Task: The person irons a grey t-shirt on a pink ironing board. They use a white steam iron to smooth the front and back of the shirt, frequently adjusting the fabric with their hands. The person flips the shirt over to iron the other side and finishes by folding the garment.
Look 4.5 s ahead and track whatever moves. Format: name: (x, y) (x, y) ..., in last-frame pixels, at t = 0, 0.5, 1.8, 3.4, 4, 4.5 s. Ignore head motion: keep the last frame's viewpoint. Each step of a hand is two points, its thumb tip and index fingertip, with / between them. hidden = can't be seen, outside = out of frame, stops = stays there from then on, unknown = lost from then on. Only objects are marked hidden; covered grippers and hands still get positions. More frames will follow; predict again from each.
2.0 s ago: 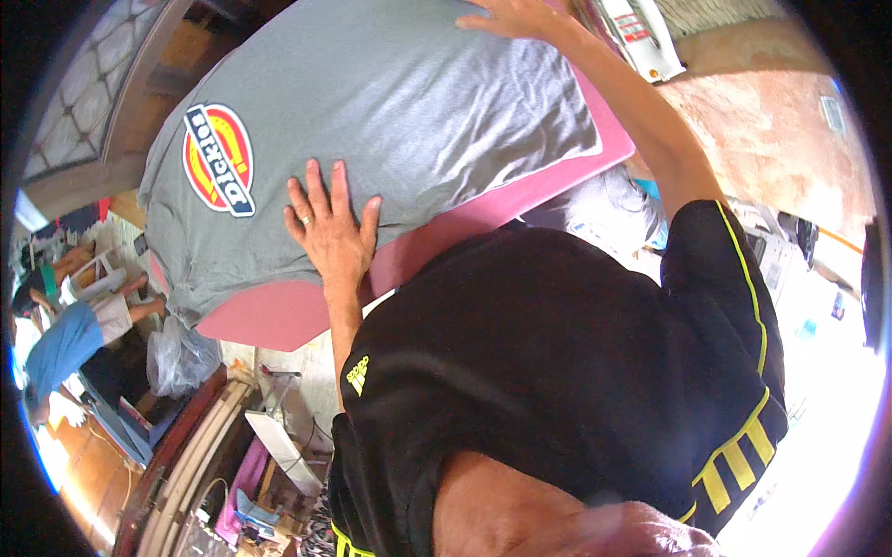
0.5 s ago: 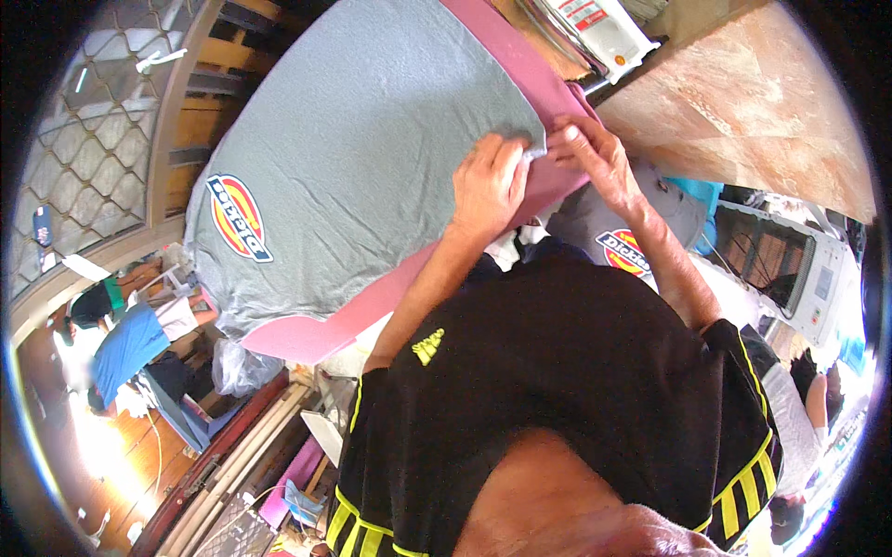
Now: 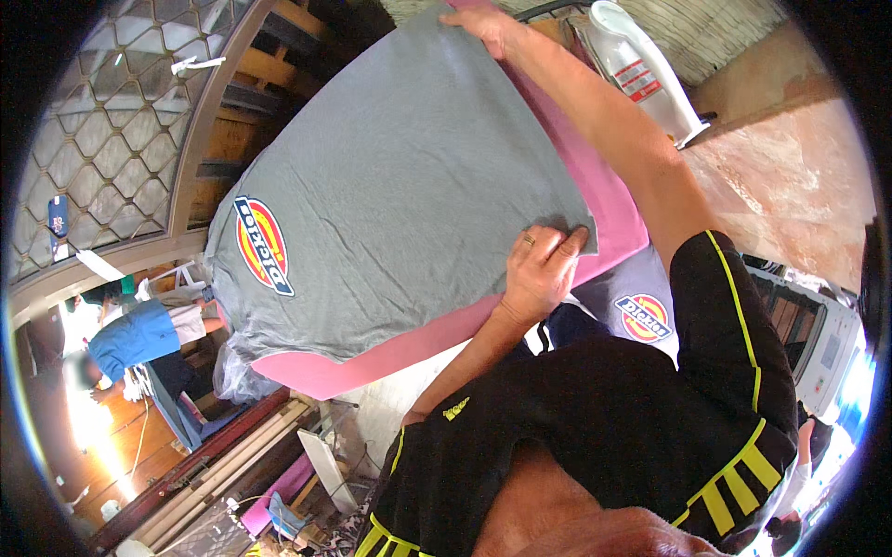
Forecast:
grey Dickies t-shirt: (383, 195) (383, 197) (380, 207) (367, 192) (371, 204) (369, 211)
left hand: (574, 254)/(583, 235) (597, 255)/(591, 238) (362, 340)/(361, 351) (309, 300)/(277, 296) (379, 317)/(349, 293) (497, 263)/(472, 224)
right hand: (434, 24)/(436, 27) (462, 3)/outside (484, 211)/(470, 172) (384, 326)/(352, 323) (413, 283)/(384, 247) (511, 244)/(497, 201)

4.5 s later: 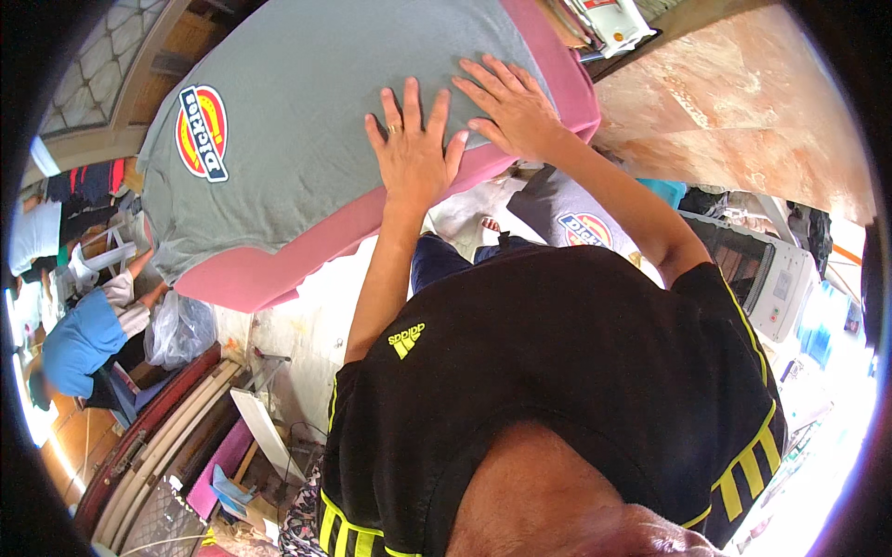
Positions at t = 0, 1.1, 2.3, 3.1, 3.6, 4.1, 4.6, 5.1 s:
white steam iron: (602, 17) outside (284, 15) (327, 58) outside (473, 42) outside (485, 74)
left hand: (457, 132)/(435, 92) (552, 156)/(566, 115) (574, 138)/(568, 100) (571, 142)/(567, 108) (571, 158)/(568, 129) (322, 156)/(270, 162) (311, 173)/(258, 188) (273, 206)/(243, 211)
right hand: (471, 119)/(461, 76) outside (246, 23)/(261, 6) (287, 66)/(299, 46) outside (454, 35)/(461, 14) outside (471, 77)/(470, 49)

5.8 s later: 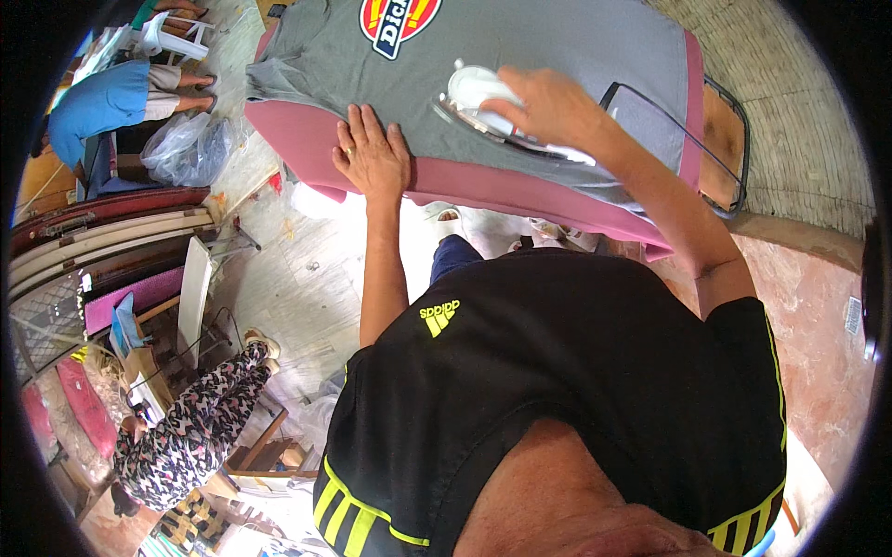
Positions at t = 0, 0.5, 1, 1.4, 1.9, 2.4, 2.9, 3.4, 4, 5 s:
grey Dickies t-shirt: (481, 49) (481, 49) (481, 49) (481, 49) (481, 49) (481, 49) (481, 49) (480, 55) (478, 57) (454, 51)
white steam iron: (513, 118) (500, 98) (532, 15) outside (529, 77) (538, 161) (483, 143) (483, 152) (441, 125) (315, 97)
left hand: (393, 127)/(364, 107) (404, 135)/(379, 107) (406, 141)/(393, 111) (405, 145)/(394, 117) (399, 132)/(386, 107) (382, 125)/(371, 103) (368, 131)/(365, 111) (369, 115)/(358, 121) (264, 75)/(245, 83) (266, 81)/(269, 83)
right hand: (485, 102)/(507, 88) (486, 91)/(506, 77) outside outside (504, 46)/(526, 42) (513, 142)/(538, 132) (452, 127)/(481, 118) (467, 134)/(496, 126) (429, 110)/(453, 105) (302, 88)/(327, 81)

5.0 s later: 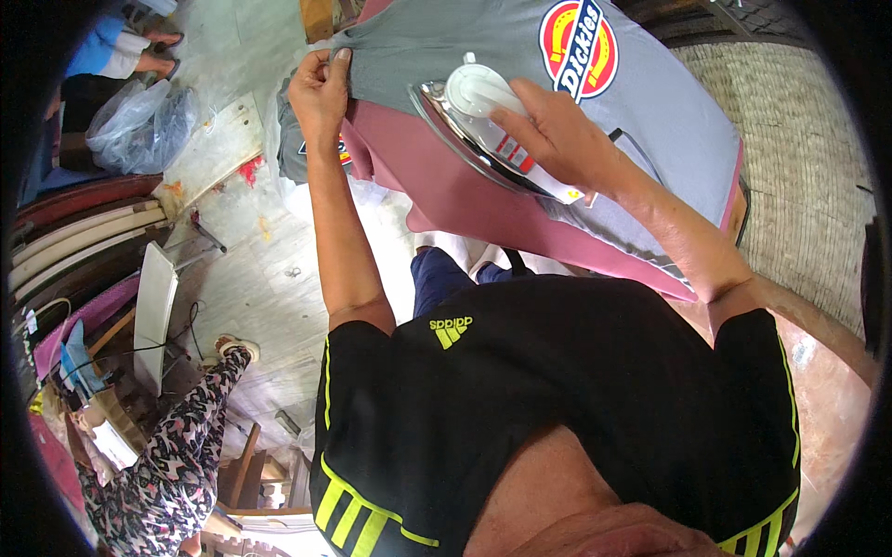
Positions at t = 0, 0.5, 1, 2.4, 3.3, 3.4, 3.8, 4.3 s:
grey Dickies t-shirt: (606, 118) (607, 123) (601, 115) (653, 200) (677, 223) (691, 218) (691, 218) (705, 229)
white steam iron: (499, 132) (484, 116) (597, 225) (609, 211) (658, 240) (674, 226) (702, 234) (701, 198)
left hand: (344, 53)/(342, 57) (342, 44)/(333, 47) (329, 38)/(312, 43) (542, 212)/(549, 200) (527, 201)/(529, 194) (558, 196)/(551, 183) (628, 230)/(638, 201) (677, 283)/(680, 280)
right hand: (495, 115)/(509, 112) (457, 77)/(462, 69) (596, 204)/(603, 195) (614, 183)/(611, 170) (660, 231)/(656, 209) (679, 217)/(673, 198) (710, 221)/(709, 200) (723, 166)/(717, 151)

